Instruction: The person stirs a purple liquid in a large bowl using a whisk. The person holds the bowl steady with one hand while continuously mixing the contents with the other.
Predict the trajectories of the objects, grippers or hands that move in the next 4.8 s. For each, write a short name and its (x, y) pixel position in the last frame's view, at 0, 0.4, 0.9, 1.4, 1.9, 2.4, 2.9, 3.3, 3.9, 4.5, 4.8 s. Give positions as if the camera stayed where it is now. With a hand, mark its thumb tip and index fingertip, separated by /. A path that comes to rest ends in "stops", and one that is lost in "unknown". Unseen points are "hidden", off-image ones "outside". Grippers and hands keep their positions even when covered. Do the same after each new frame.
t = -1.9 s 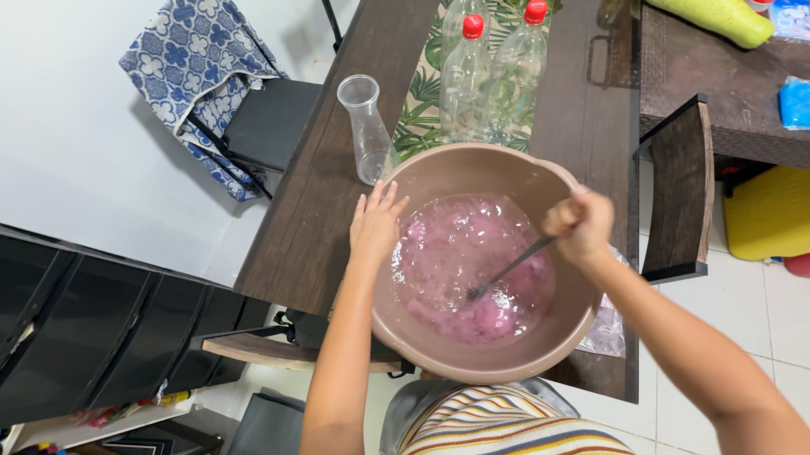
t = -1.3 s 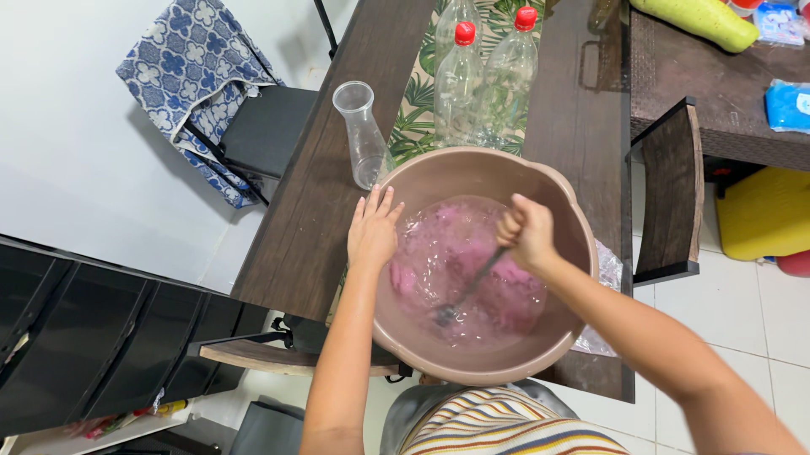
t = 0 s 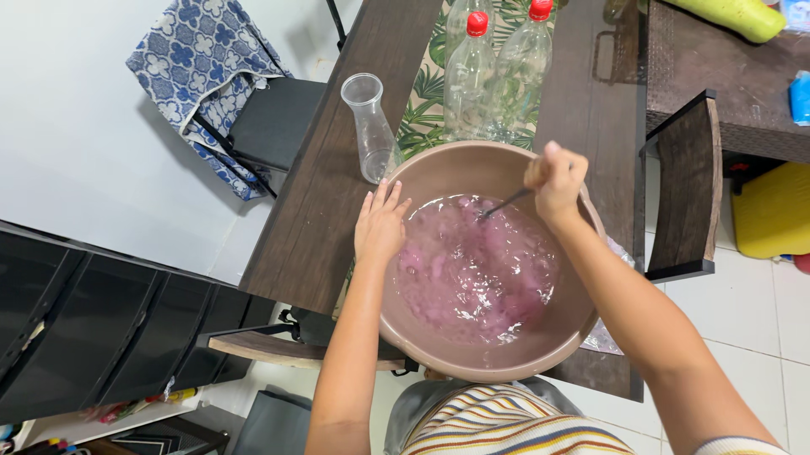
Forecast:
dark long-handled whisk: (519, 196) (534, 281) (483, 209) (469, 246) (544, 228) (471, 221) (483, 238) (533, 220) (443, 230) (533, 265) (442, 250)
right hand: (553, 143)/(551, 178) (573, 242)/(584, 273) (524, 160)/(524, 191) (511, 191)/(516, 224) (588, 167)/(594, 203) (498, 163)/(500, 196) (512, 181)/(517, 214) (569, 160)/(571, 195) (454, 173)/(463, 201) (531, 220)/(543, 253) (451, 209)/(458, 236)

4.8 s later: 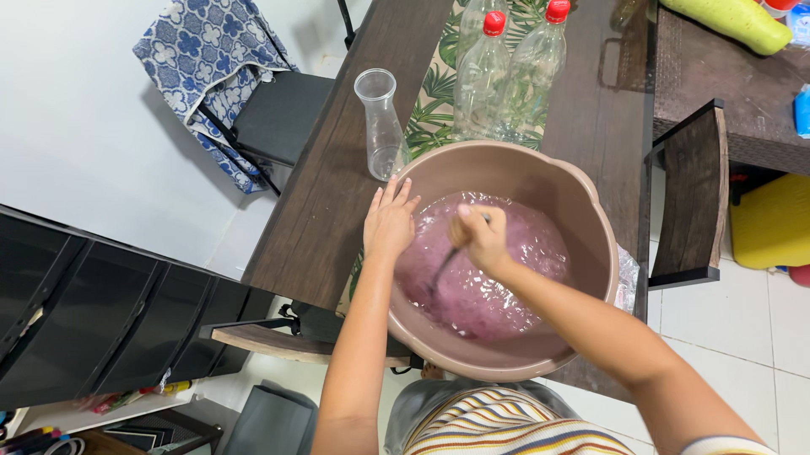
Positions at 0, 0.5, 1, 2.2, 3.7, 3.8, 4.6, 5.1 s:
dark long-handled whisk: (454, 252) (547, 233) (463, 257) (485, 262) (497, 273) (524, 276) (556, 263) (497, 230)
right hand: (465, 210)/(471, 237) (542, 209)/(549, 239) (470, 213)/(480, 242) (502, 219)/(514, 249) (517, 240)/(528, 267) (550, 236)/(560, 264) (584, 221)/(591, 251) (516, 201)/(520, 229)

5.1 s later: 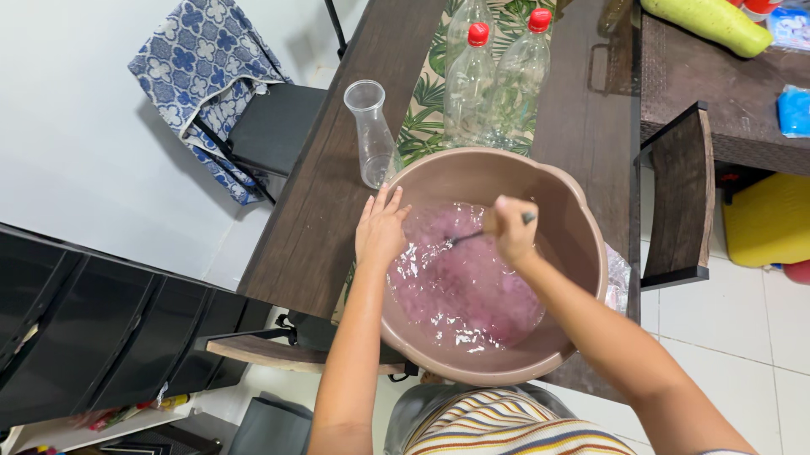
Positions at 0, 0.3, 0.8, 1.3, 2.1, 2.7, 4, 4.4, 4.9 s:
dark long-handled whisk: (486, 231) (534, 275) (484, 256) (538, 232) (557, 260) (540, 205) (508, 284) (446, 199) (507, 284)
right hand: (503, 203)/(508, 230) (553, 244)/(565, 270) (501, 222)/(510, 249) (562, 190)/(572, 218) (572, 212)/(587, 239) (554, 172)/(563, 198) (516, 248)/(533, 272) (445, 165)/(450, 189) (507, 256)/(520, 280)

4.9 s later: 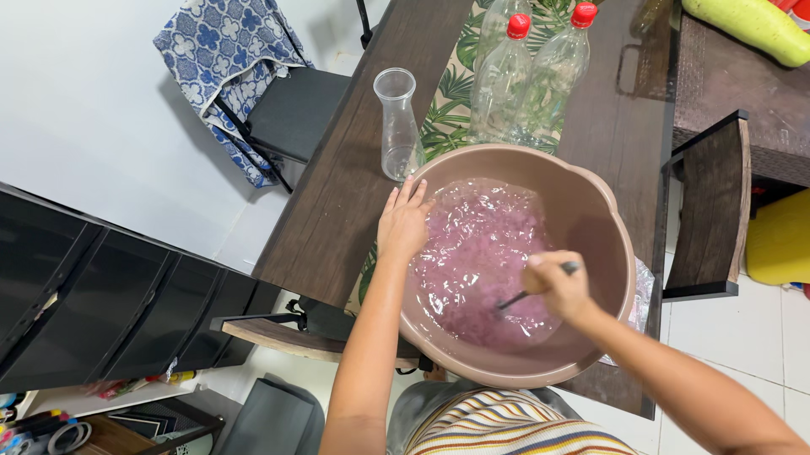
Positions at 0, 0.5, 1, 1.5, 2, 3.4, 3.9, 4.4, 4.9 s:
dark long-handled whisk: (533, 289) (522, 217) (499, 265) (577, 263) (497, 230) (552, 203) (509, 257) (538, 256) (523, 290)
right hand: (536, 261)/(547, 287) (528, 183)/(530, 211) (514, 232)/(525, 258) (607, 233)/(616, 262) (517, 200)/(524, 224) (570, 157)/(580, 184) (520, 246)/(532, 266) (577, 235)/(582, 259) (550, 271)/(562, 291)

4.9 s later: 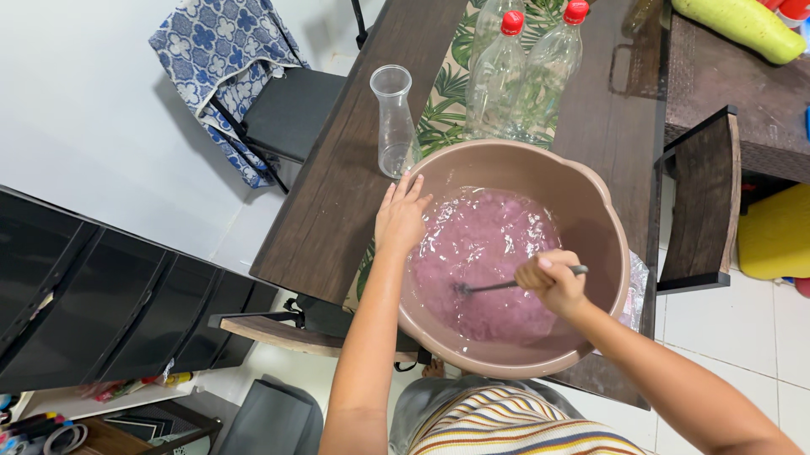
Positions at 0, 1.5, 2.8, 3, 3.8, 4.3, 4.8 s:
dark long-handled whisk: (520, 282) (495, 238) (504, 217) (489, 215) (489, 222) (545, 273) (486, 234)
left hand: (415, 216)/(430, 199) (475, 199)/(499, 182) (523, 201)/(519, 192) (500, 204)/(496, 190) (497, 212)/(494, 199) (560, 272)/(558, 257) (492, 230)/(491, 216)
right hand: (546, 263)/(559, 283) (479, 225)/(481, 247) (504, 231)/(504, 210) (482, 225)/(481, 214) (479, 232)/(476, 227) (545, 292)/(542, 285) (476, 247)/(478, 241)

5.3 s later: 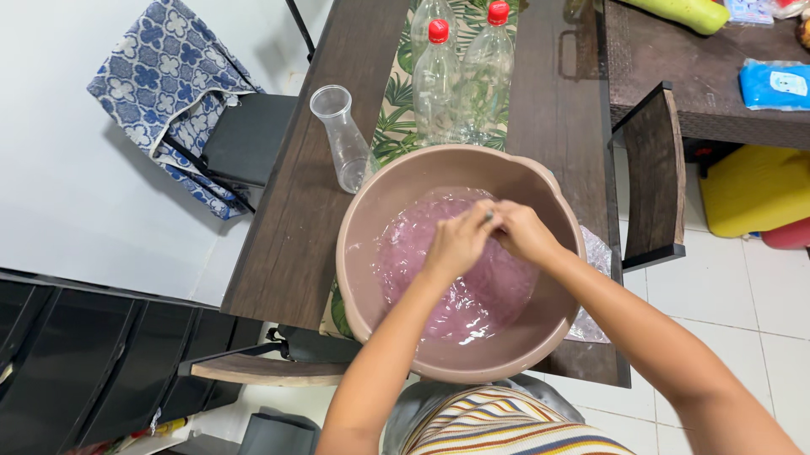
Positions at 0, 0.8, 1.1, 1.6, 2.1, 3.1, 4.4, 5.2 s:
dark long-handled whisk: (489, 221) (486, 223) (430, 244) (503, 254) (432, 254) (418, 217) (401, 216) (387, 246)
left hand: (496, 217)/(494, 204) (487, 218)/(487, 203) (431, 237)/(428, 225) (509, 245)/(507, 232) (434, 248)/(429, 234) (416, 202)/(406, 194) (399, 191)/(391, 204) (394, 224)/(385, 240)
right hand: (492, 232)/(486, 221) (484, 226)/(477, 216) (430, 252)/(426, 246) (511, 262)/(505, 254) (429, 265)/(428, 256) (422, 227)/(416, 214) (535, 214)/(565, 172) (531, 220)/(556, 172)

